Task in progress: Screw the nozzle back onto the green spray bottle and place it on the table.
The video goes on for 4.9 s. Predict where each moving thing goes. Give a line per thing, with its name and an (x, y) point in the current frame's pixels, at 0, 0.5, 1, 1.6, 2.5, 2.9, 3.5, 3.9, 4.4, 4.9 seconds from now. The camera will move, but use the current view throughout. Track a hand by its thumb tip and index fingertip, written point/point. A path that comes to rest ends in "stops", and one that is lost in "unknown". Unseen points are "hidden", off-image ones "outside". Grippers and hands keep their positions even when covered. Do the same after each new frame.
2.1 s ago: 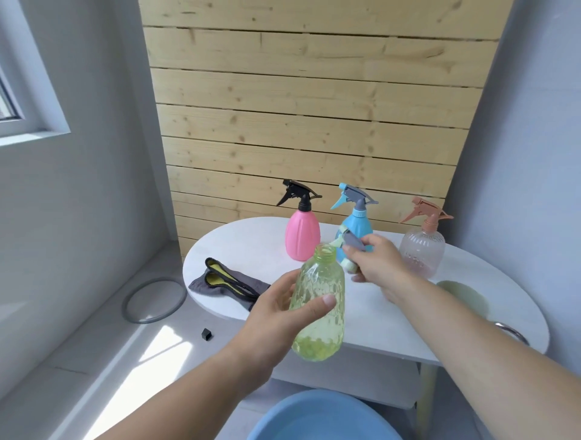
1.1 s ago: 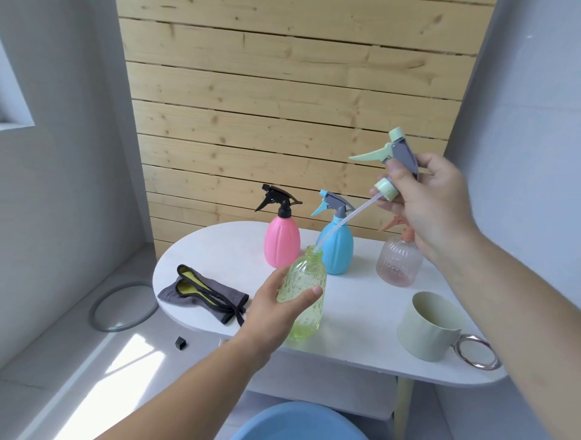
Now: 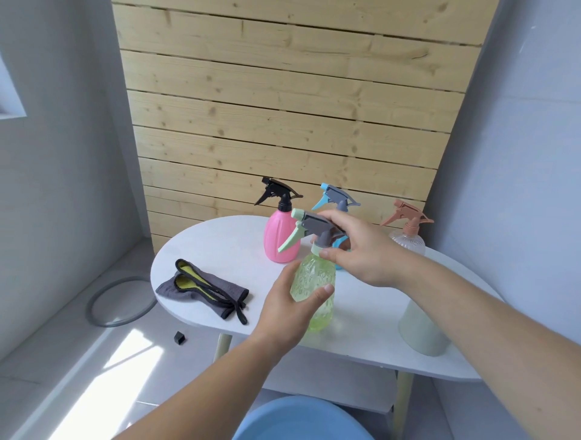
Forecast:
translucent green spray bottle: (315, 289) (314, 289) (315, 290) (316, 290) (315, 289) (315, 291) (235, 223) (226, 226) stops
green and grey spray nozzle: (314, 226) (311, 225) (312, 224) (314, 226) (316, 226) (316, 225) (228, 159) (219, 172) stops
left hand: (330, 285)/(312, 257) (331, 287)/(317, 261) (332, 288)/(315, 260) (332, 288)/(314, 259) (333, 292)/(314, 259) (327, 310)/(312, 270) (249, 233)/(231, 204) (237, 233)/(223, 210) (237, 232)/(221, 209) (276, 242)/(269, 222)
right hand: (319, 248)/(308, 223) (318, 248)/(306, 226) (308, 253)/(315, 236) (308, 254)/(318, 242) (314, 255)/(316, 248) (332, 277)/(319, 272) (248, 210)/(241, 207) (238, 219)/(238, 213) (238, 221)/(235, 215) (288, 209)/(301, 204)

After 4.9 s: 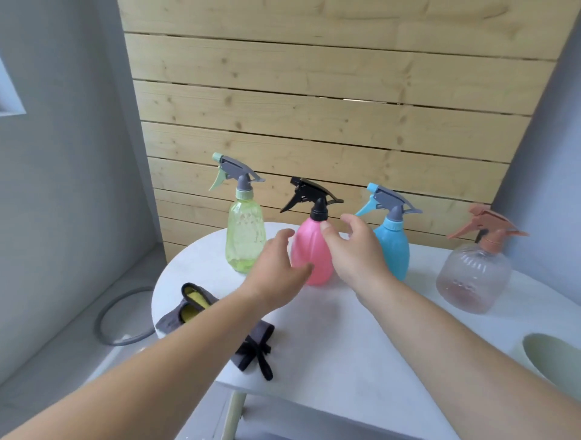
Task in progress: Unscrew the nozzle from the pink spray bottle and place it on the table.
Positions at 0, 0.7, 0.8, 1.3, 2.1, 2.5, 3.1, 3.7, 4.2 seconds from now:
bright pink spray bottle: (312, 252) (384, 329) (422, 361) outside outside outside outside outside outside
black spray nozzle: (311, 194) (392, 231) (452, 246) (571, 361) (524, 372) (465, 357) (414, 324) (447, 323) (411, 350)
left hand: (308, 261)/(298, 234) (426, 396)/(362, 268) outside/(389, 289) outside/(469, 438) outside outside outside outside outside
right hand: (325, 219)/(339, 211) (385, 257)/(383, 268) (433, 281)/(427, 286) (564, 418)/(532, 419) (532, 426)/(504, 431) (477, 407)/(462, 410) (428, 372)/(408, 357) (442, 343)/(445, 353) (411, 358)/(429, 392)

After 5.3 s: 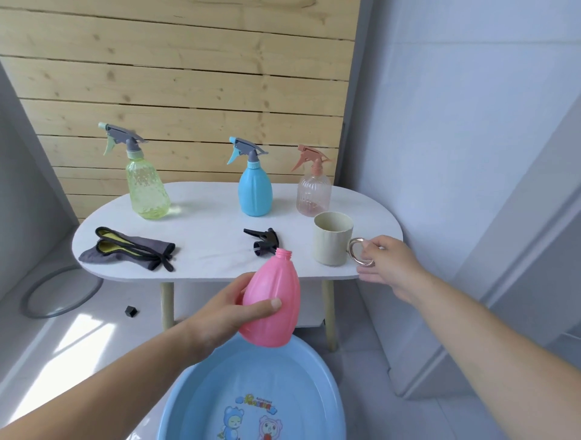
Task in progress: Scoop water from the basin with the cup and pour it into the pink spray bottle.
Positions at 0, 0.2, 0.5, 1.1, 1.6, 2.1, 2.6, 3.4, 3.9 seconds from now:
bright pink spray bottle: (272, 300) (265, 306) (237, 334) (234, 399) (227, 410) (227, 408) (222, 399) (228, 384) (231, 384)
cream cup with metal ring handle: (332, 239) (318, 242) (289, 317) (279, 396) (275, 401) (275, 402) (267, 388) (261, 339) (256, 339)
left hand: (279, 305)/(274, 274) (273, 316)/(266, 280) (245, 347)/(243, 310) (248, 417)/(226, 380) (240, 431)/(226, 389) (241, 431)/(220, 386) (237, 426)/(219, 380) (243, 416)/(225, 367) (247, 415)/(228, 364)
right hand: (365, 241)/(363, 253) (355, 243)/(353, 256) (321, 318)/(326, 329) (293, 395)/(295, 403) (289, 393)/(291, 407) (285, 395)/(292, 411) (286, 387)/(288, 403) (299, 344)/(294, 361) (293, 346)/(283, 354)

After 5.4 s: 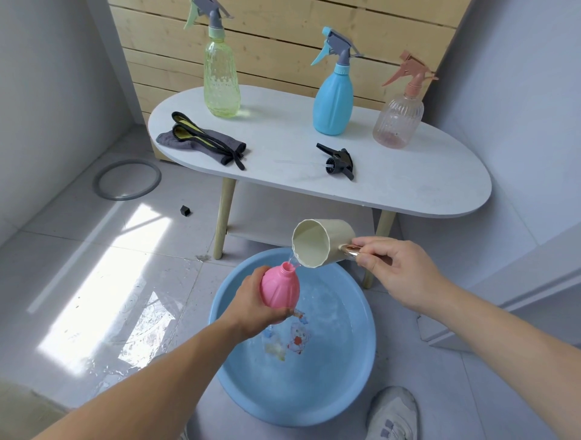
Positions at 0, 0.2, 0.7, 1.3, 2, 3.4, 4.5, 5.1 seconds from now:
cream cup with metal ring handle: (322, 242) (323, 241) (322, 240) (320, 238) (315, 238) (317, 311) (307, 314) (322, 272)
right hand: (358, 258)/(351, 267) (358, 259)/(352, 267) (356, 258)/(352, 266) (354, 261)/(349, 267) (350, 266)/(351, 275) (330, 306)/(333, 316) (318, 312)/(319, 324) (356, 281)/(354, 294)

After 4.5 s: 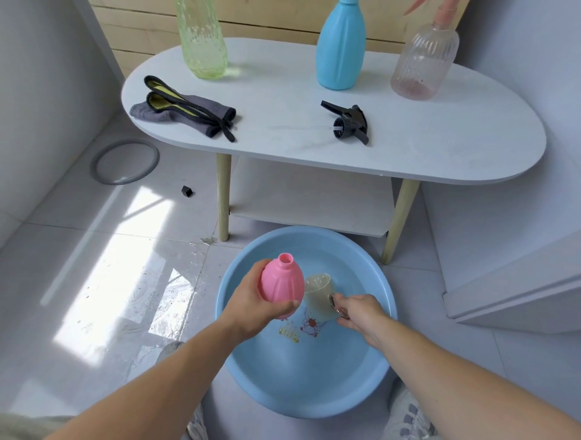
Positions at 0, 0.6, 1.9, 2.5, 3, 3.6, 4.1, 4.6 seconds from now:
bright pink spray bottle: (282, 283) (280, 273) (293, 272) (291, 274) stops
cream cup with metal ring handle: (320, 298) (334, 256) (335, 230) (337, 225) (336, 223) (333, 220) (330, 219) (327, 218)
left hand: (296, 305)/(280, 263) (298, 300)/(278, 255) (309, 302)/(291, 253) (308, 304)/(289, 255) stops
right hand: (333, 296)/(335, 308) (374, 265)/(372, 281) (385, 239)/(371, 235) (386, 235)/(380, 245) (384, 235)/(376, 241) (380, 238)/(374, 243) (375, 243)/(374, 249) (369, 248)/(373, 255)

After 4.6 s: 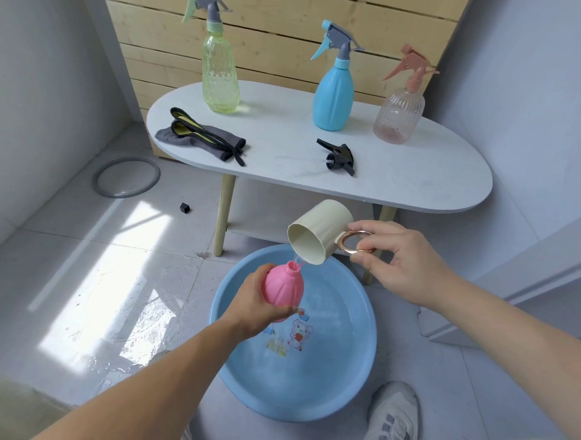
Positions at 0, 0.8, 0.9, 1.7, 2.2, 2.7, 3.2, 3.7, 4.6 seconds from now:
bright pink spray bottle: (284, 286) (283, 287) (283, 286) (275, 287) (274, 284) (272, 277) (280, 277) stops
cream cup with metal ring handle: (320, 231) (310, 236) (311, 238) (324, 315) (317, 307) (320, 246) (318, 235) (317, 235) (315, 230)
left hand: (297, 312)/(281, 269) (299, 312)/(282, 270) (298, 312)/(281, 270) (290, 310)/(272, 272) (289, 305)/(272, 269) (287, 300)/(271, 263) (295, 303)/(280, 262) stops
right hand: (353, 257)/(356, 263) (344, 267)/(347, 272) (342, 264)/(345, 270) (333, 307)/(336, 317) (328, 301)/(332, 314) (352, 251)/(349, 262) (353, 247)/(348, 251) (349, 251)/(347, 253) (347, 253)/(349, 258)

